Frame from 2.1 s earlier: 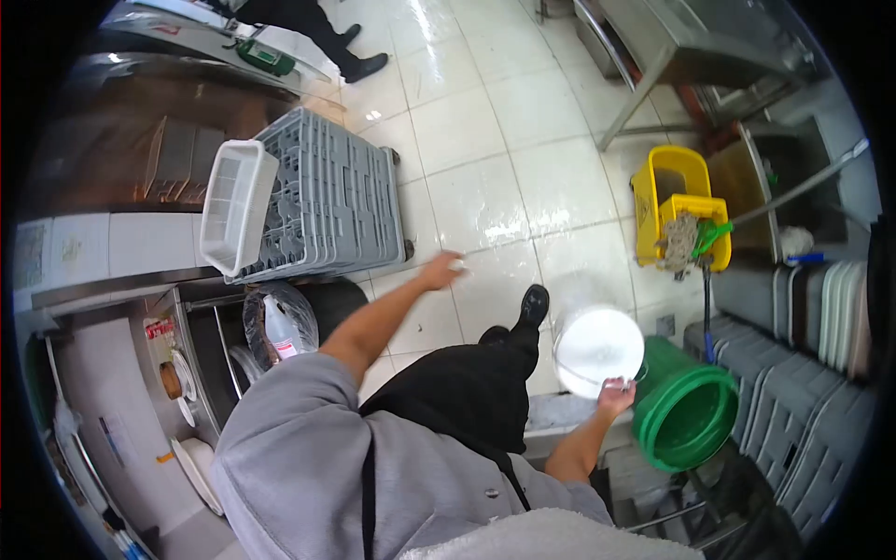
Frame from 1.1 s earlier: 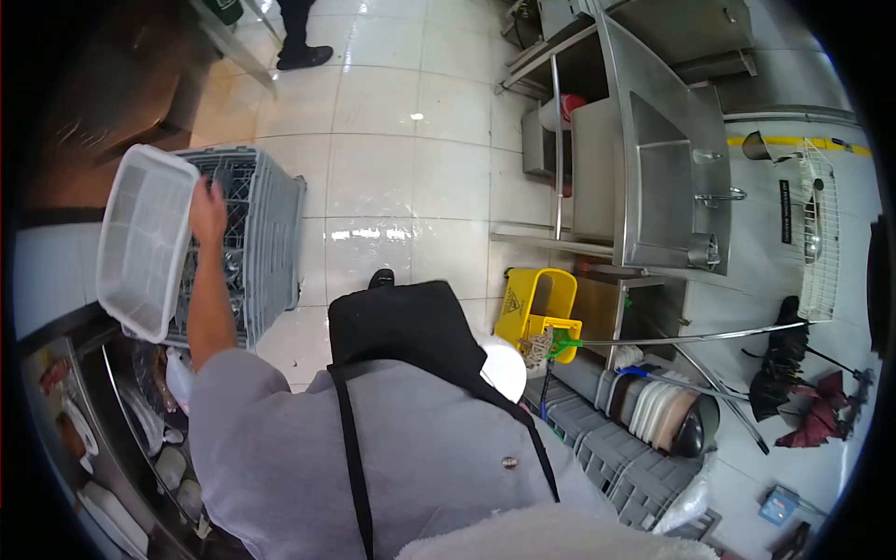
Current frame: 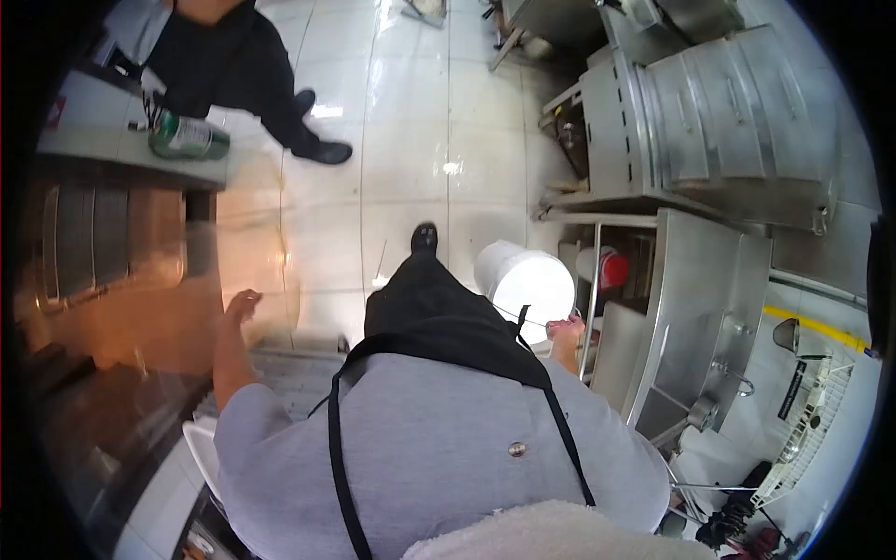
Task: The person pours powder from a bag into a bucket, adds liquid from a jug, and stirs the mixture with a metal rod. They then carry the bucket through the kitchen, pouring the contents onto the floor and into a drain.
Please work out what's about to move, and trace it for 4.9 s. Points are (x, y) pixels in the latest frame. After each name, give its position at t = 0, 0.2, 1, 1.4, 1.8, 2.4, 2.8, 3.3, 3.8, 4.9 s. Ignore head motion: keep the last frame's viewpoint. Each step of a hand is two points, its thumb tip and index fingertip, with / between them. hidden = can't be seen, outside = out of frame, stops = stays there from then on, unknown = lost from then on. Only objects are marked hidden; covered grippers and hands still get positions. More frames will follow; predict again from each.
white plastic bucket: (526, 290) (532, 241) (502, 79) (464, 24) outside outside outside outside outside outside
left hand: (258, 289)/(258, 296) (296, 204)/(294, 206) (333, 110)/(332, 122) (286, 46)/(287, 54) (190, 19)/(191, 27) (145, 6)/(144, 9) unknown
right hand: (570, 312)/(568, 320) (578, 257)/(574, 261) (532, 83)/(537, 87) (498, 15)/(497, 16) outside outside outside outside outside outside

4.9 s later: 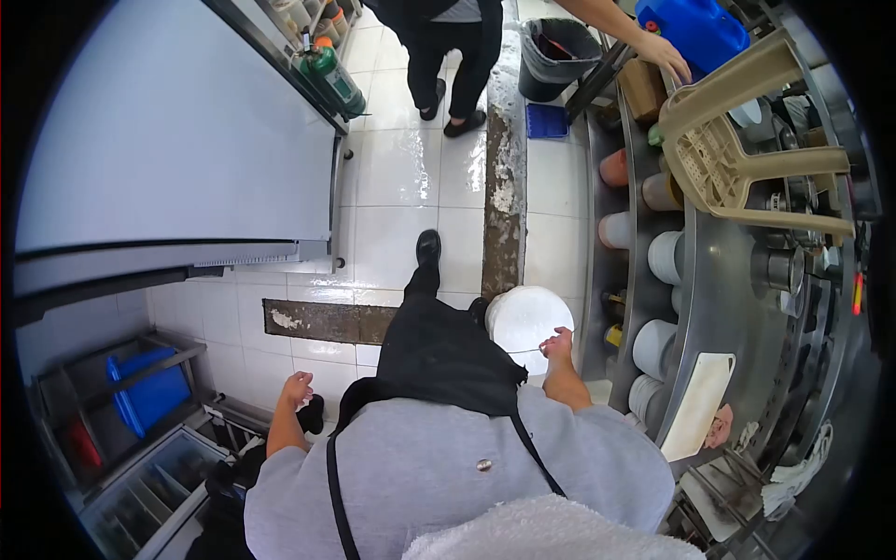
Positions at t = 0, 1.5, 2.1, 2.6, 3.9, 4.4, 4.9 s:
white plastic bucket: (529, 328) (455, 128) (469, 119) (478, 127) (467, 90) (446, 44) (460, 20)
left hand: (310, 372)/(311, 375) (368, 167)/(368, 170) (469, 116)/(467, 128) (478, 128)/(473, 132) (471, 53)/(464, 50) (453, 14)/(446, 12) outside
right hand: (557, 324)/(558, 331) (461, 126)/(460, 129) (466, 132)/(469, 134) (509, 184)/(509, 183) (502, 153)/(492, 164) (470, 91)/(461, 97) (482, 67)/(473, 77)

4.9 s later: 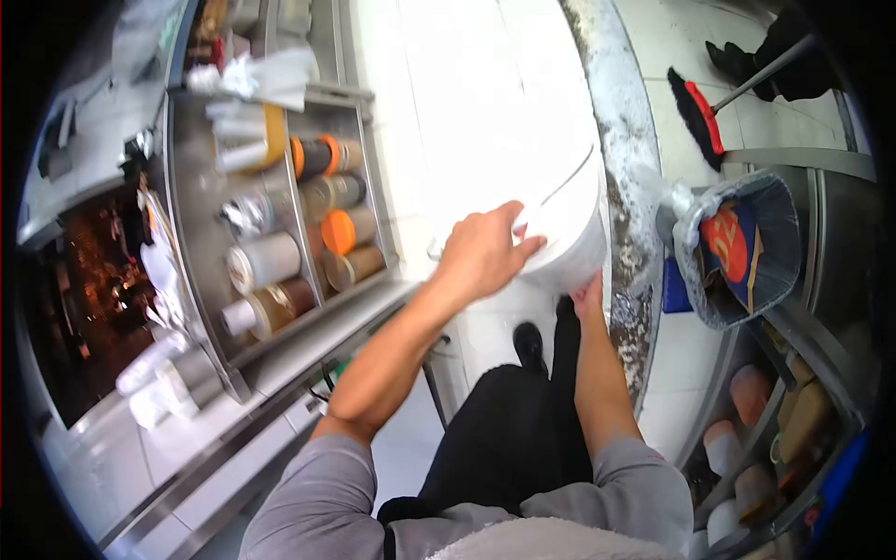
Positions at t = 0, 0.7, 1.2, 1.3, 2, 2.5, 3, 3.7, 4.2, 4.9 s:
white plastic bucket: (549, 224) (581, 157) (500, 34) (490, 16) (486, 15) (546, 96) (584, 137) (566, 104) (576, 186) (602, 194)
left hand: (539, 235)/(510, 231) (563, 87)/(548, 92) outside outside outside (525, 17)/(501, 12) (600, 88)/(583, 68) (582, 121)/(600, 83) (593, 253)/(618, 208) (656, 221)/(666, 201)
right hand: (599, 266)/(585, 267) (639, 264)/(628, 274) (558, 95)/(551, 114) (544, 75)/(537, 93) (559, 114)/(551, 124) (572, 242)/(560, 243) (563, 270)/(553, 264) (558, 249)/(542, 237) (536, 302)/(526, 285) (529, 296)/(518, 282)

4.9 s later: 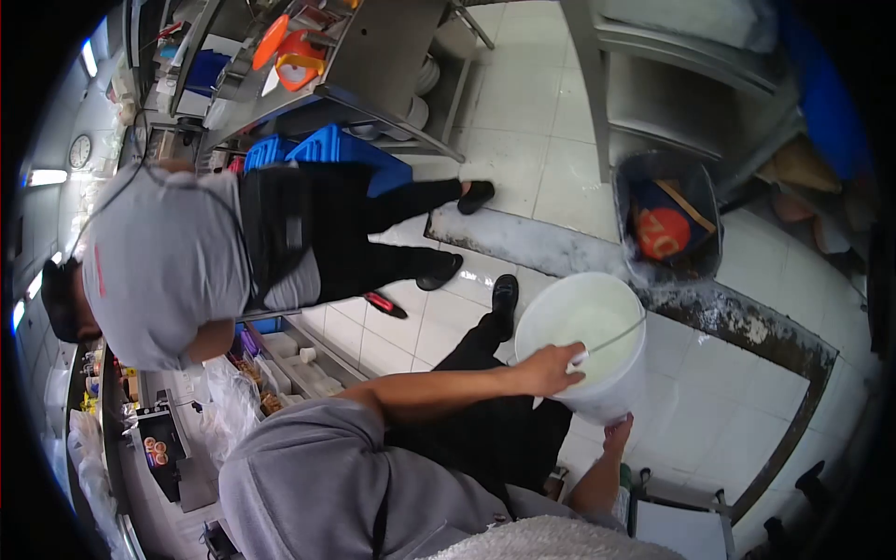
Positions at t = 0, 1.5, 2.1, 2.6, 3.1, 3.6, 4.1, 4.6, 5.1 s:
white plastic bucket: (584, 344) (482, 193) (542, 226) (471, 137) (473, 176) (474, 274) (469, 348) (401, 298) (356, 346)
left hand: (582, 371)/(579, 354) (475, 188)/(470, 185) (519, 177)/(519, 174) (465, 131)/(462, 128) (447, 151)/(447, 144) (406, 218)/(412, 211) (482, 300)/(494, 286) (394, 260)/(404, 244) (337, 317)/(344, 302)
right hand: (632, 407)/(620, 408) (557, 247)/(557, 255) (580, 279)/(579, 295) (504, 133)/(522, 136) (544, 210)/(545, 215) (578, 323)/(579, 326) (657, 420)/(659, 414) (620, 392)/(627, 380) (600, 374)/(605, 358)

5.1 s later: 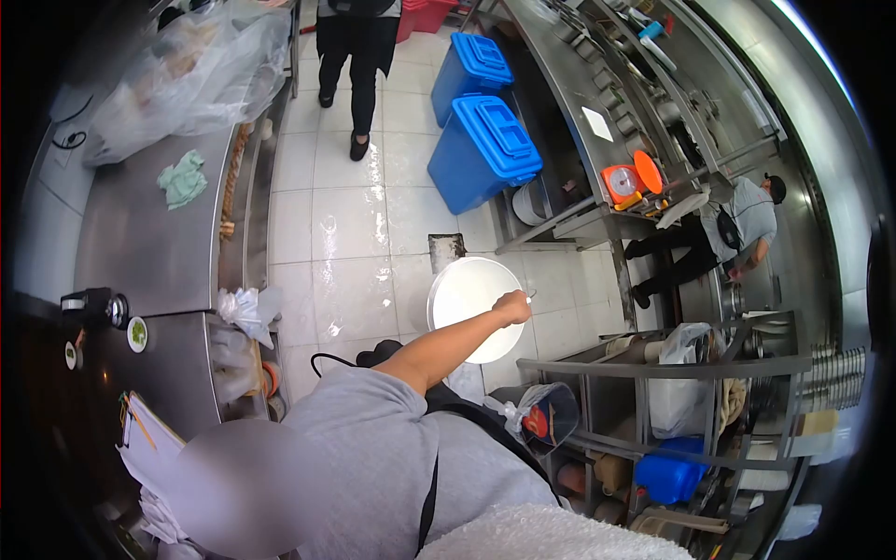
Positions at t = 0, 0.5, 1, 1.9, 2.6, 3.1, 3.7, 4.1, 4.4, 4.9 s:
white plastic bucket: (476, 309) (433, 326) (399, 271) (368, 227) (467, 478) (521, 539) outside outside outside outside
left hand: (521, 306)/(522, 301) (477, 302)/(476, 300) (437, 254)/(434, 258) (418, 238)/(411, 230) (495, 464)/(485, 467) (539, 536)/(532, 536) outside outside outside outside
right hand: (511, 451)/(513, 447) (515, 470)/(512, 469) (492, 432)/(493, 429) (447, 428)/(452, 423) (408, 540)/(410, 539) outside outside outside outside outside

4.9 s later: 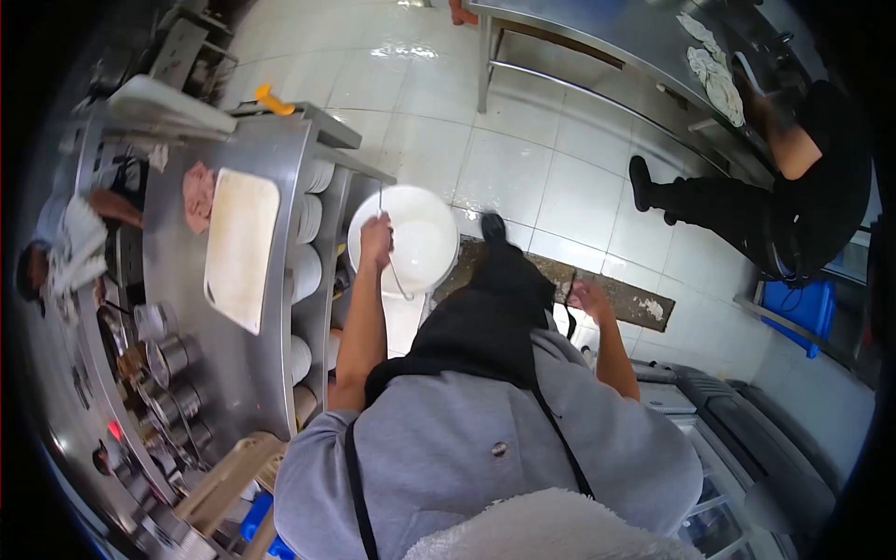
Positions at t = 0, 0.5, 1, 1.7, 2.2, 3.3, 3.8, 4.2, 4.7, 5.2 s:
white plastic bucket: (403, 241) (381, 44) (290, 17) (275, 1) outside outside outside outside outside outside
left hand: (384, 209)/(388, 219) (342, 28)/(349, 34) outside/(285, 4) (258, 7)/(265, 5) outside outside outside outside unknown
right hand: (577, 284)/(574, 279) outside outside outside outside unknown

